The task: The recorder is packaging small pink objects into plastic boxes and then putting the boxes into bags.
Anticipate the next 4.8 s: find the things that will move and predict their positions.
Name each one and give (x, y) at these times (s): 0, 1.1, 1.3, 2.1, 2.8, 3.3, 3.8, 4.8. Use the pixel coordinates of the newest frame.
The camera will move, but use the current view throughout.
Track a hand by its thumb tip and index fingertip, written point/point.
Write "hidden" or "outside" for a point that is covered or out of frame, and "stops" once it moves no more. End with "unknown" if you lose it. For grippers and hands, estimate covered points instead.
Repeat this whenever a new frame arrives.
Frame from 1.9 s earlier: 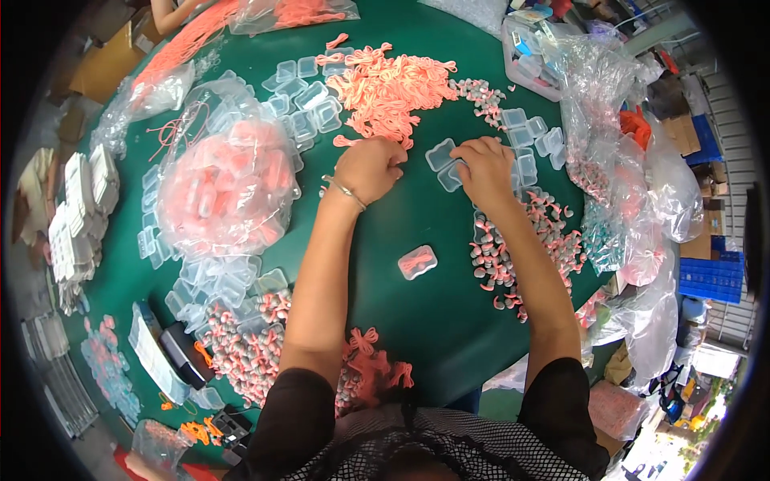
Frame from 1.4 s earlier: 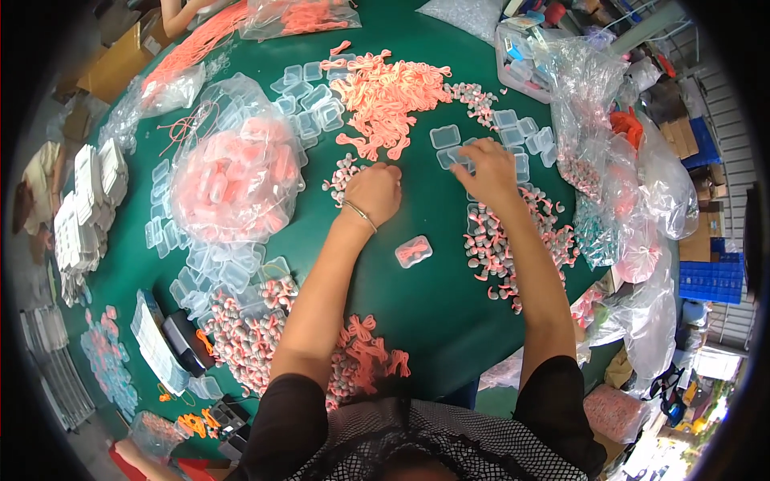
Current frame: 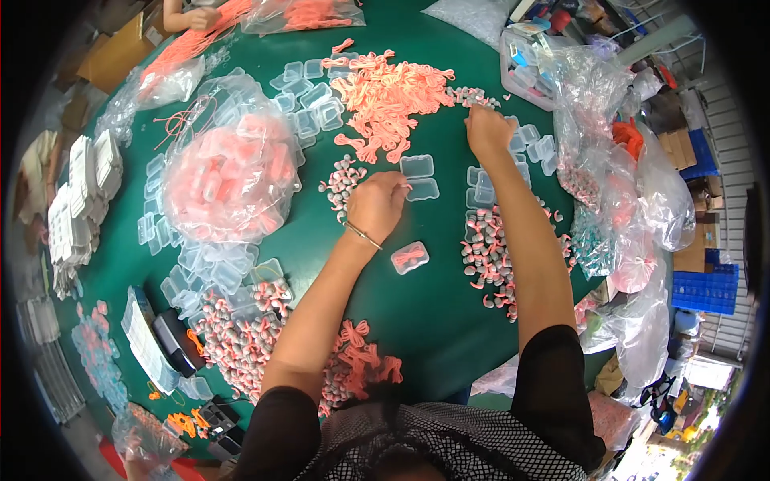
clear hinged plastic box: (419, 178) (417, 182) (418, 181) (415, 178) (416, 193) (418, 219) (411, 238) (411, 238)
clear hinged plastic box: hidden hidden hidden hidden hidden (488, 152) (427, 184) (422, 189)
pink cord bundle: hidden (405, 140) (402, 140) (417, 189) hidden hidden hidden hidden
left hand: (401, 188)/(402, 182) (413, 208)/(407, 195) (415, 208)/(409, 195) (413, 204)/(408, 179) (412, 197)/(407, 190) (406, 229)/(410, 214) (360, 191)/(363, 186) (372, 181)/(373, 176)
right hand: (470, 118)/(473, 116) (412, 148)/(405, 142) (408, 147)/(403, 141) (431, 183)/(425, 174) (421, 199)/(418, 185) (495, 152)/(502, 146) (435, 184)/(431, 178) (457, 175)/(456, 167)

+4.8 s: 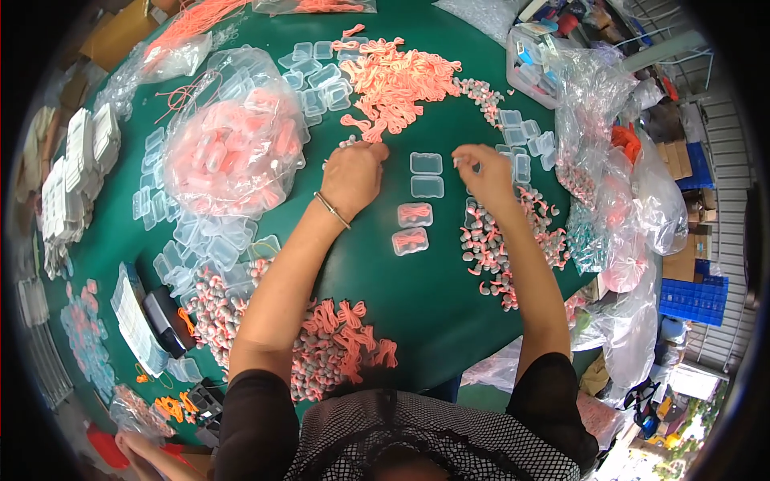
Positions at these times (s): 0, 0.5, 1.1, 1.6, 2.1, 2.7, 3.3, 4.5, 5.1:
clear hinged plastic box: (426, 176) (426, 176) (423, 179) (422, 178) (422, 177) (423, 179) (424, 184) (410, 204) (407, 213)
pink cord bundle: hidden hidden (419, 115) (444, 141) (421, 183) (424, 187) (422, 186) hidden hidden
left hand: (375, 163)/(377, 158) (418, 190)/(414, 185) (412, 203)/(414, 173) (411, 204)/(414, 173) (414, 206)/(414, 175) (416, 205)/(415, 163) (415, 204)/(422, 165) (396, 208)/(401, 201) (351, 182)/(354, 169)
right hand: (460, 163)/(459, 155) (434, 185)/(437, 183) (425, 116)/(423, 109) (459, 138)/(454, 128) (439, 180)/(431, 176) (435, 168)/(432, 153) (448, 198)/(440, 184) (485, 161)/(483, 147) (486, 141)/(482, 133)

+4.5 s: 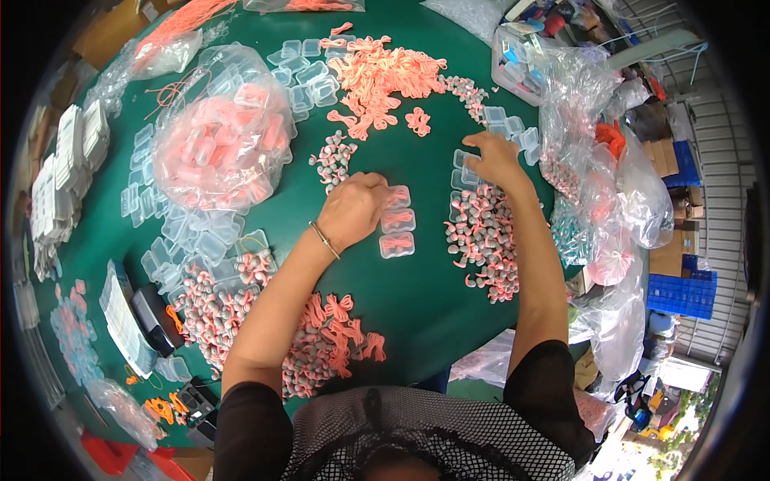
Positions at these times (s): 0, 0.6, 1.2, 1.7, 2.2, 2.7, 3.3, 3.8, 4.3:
clear hinged plastic box: (467, 160) (457, 153) (413, 161) (415, 159) (415, 159) (414, 159) (408, 163) stops
pink cord bundle: hidden hidden hidden hidden hidden (421, 123) (423, 148) (409, 173) hidden
left hand: (382, 203)/(387, 195) (337, 177)/(340, 164) (344, 182)/(341, 177) (374, 169)/(376, 163) (413, 178)/(414, 168) (410, 184)/(409, 158) (403, 188)/(400, 164) (402, 189)/(398, 165) (399, 177)/(402, 157)
right hand: (470, 157)/(468, 144) (471, 137)/(467, 129) (429, 165)/(439, 167) (479, 119)/(479, 113) (433, 170)/(431, 165) (434, 138)/(428, 126) (437, 149)/(437, 142) (424, 162)/(418, 154) (418, 176)/(414, 160)

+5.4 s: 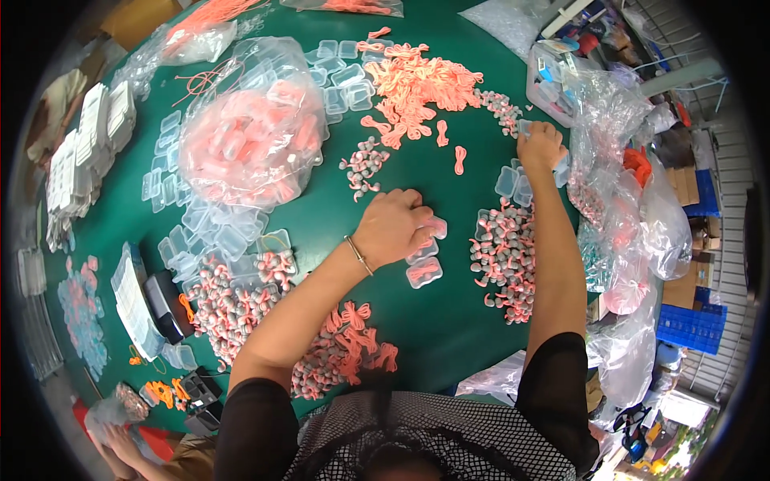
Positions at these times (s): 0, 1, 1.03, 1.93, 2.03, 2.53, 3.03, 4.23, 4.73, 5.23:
clear hinged plastic box: (527, 130) (434, 187) (434, 189) (437, 186) (437, 186) (437, 187) (435, 182) (443, 186) (429, 195) (415, 199)
pink cord bundle: (460, 160) (460, 160) (460, 160) (460, 160) (460, 160) (455, 159) (433, 192) hidden hidden hidden
left hand: (428, 232)/(428, 219) (393, 192)/(390, 186) (392, 194)/(390, 188) (435, 205)/(430, 198) (433, 206)/(429, 197) (425, 212)/(424, 181) (428, 208)/(429, 178) (434, 194)/(433, 178) (419, 203)/(424, 187) (402, 236)/(418, 202)
right hand: (523, 134)/(532, 128) (449, 168)/(453, 169) (449, 169)/(453, 170) (447, 202)/(448, 198) (448, 197)/(447, 196) (461, 168)/(465, 158) (450, 191)/(442, 189) (447, 194)/(447, 173) (438, 210)/(434, 184) (431, 228)/(426, 208)

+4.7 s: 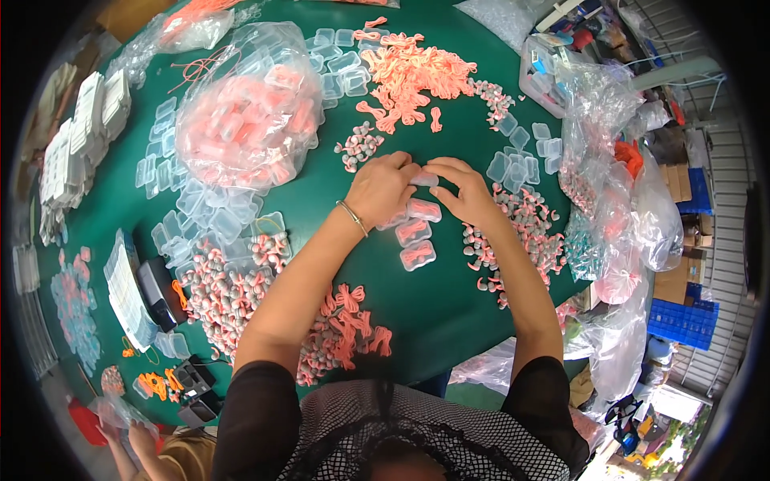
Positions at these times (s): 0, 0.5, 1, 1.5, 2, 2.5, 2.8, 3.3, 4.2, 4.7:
clear hinged plastic box: hidden hidden hidden hidden hidden hidden hidden hidden (509, 122) (461, 156)
left hand: (414, 185)/(418, 170) (396, 219)/(412, 185) (437, 218)/(434, 183) (422, 207)/(417, 187) (426, 230)/(426, 215) (342, 223)/(355, 183) (243, 99)/(251, 79) (259, 89)/(255, 72) (341, 189)/(343, 171) (364, 185)/(361, 178)
right hand: (432, 193)/(428, 167) (425, 211)/(420, 191) (450, 184)/(453, 159) (440, 224)/(453, 198) (426, 215)/(437, 199) (350, 226)/(367, 171) (260, 111)/(272, 56) (286, 121)/(280, 72) (506, 137)/(518, 112) (471, 163)/(476, 158)

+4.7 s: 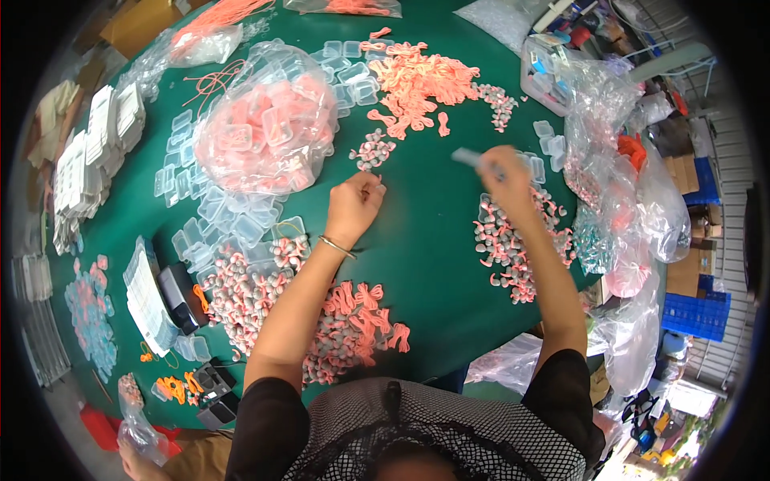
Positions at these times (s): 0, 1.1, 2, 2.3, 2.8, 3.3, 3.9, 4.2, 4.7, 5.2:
clear hinged plastic box: (472, 160) (427, 202) (428, 199) (425, 198) (424, 196) (424, 205) (401, 211) (397, 216) stops
clear hinged plastic box: hidden hidden hidden hidden hidden (501, 166) (503, 164) (505, 165) (429, 192) (433, 193)
pink cord bundle: (443, 124) (443, 124) (451, 123) (436, 189) (420, 206) hidden hidden hidden hidden hidden
pink and grey earplug: hidden (410, 201) (421, 212) (421, 212) hidden hidden hidden hidden hidden hidden
left hand: (382, 190)/(378, 184) (410, 204)/(408, 198) (416, 222)/(418, 194) (415, 220)/(416, 193) (415, 221)/(414, 195) (416, 211)/(416, 192) (393, 218)/(398, 205) (385, 195)/(381, 182) (384, 194)/(390, 189) (385, 190)/(390, 184)
right hand: (481, 166)/(485, 161) (484, 154)/(480, 149) (449, 126)/(455, 120) (446, 189)/(446, 183) (441, 187)/(440, 171) (430, 213)/(429, 198) (498, 178)/(506, 149) (505, 170)/(504, 155) (454, 207)/(444, 201) (499, 125)/(501, 119)

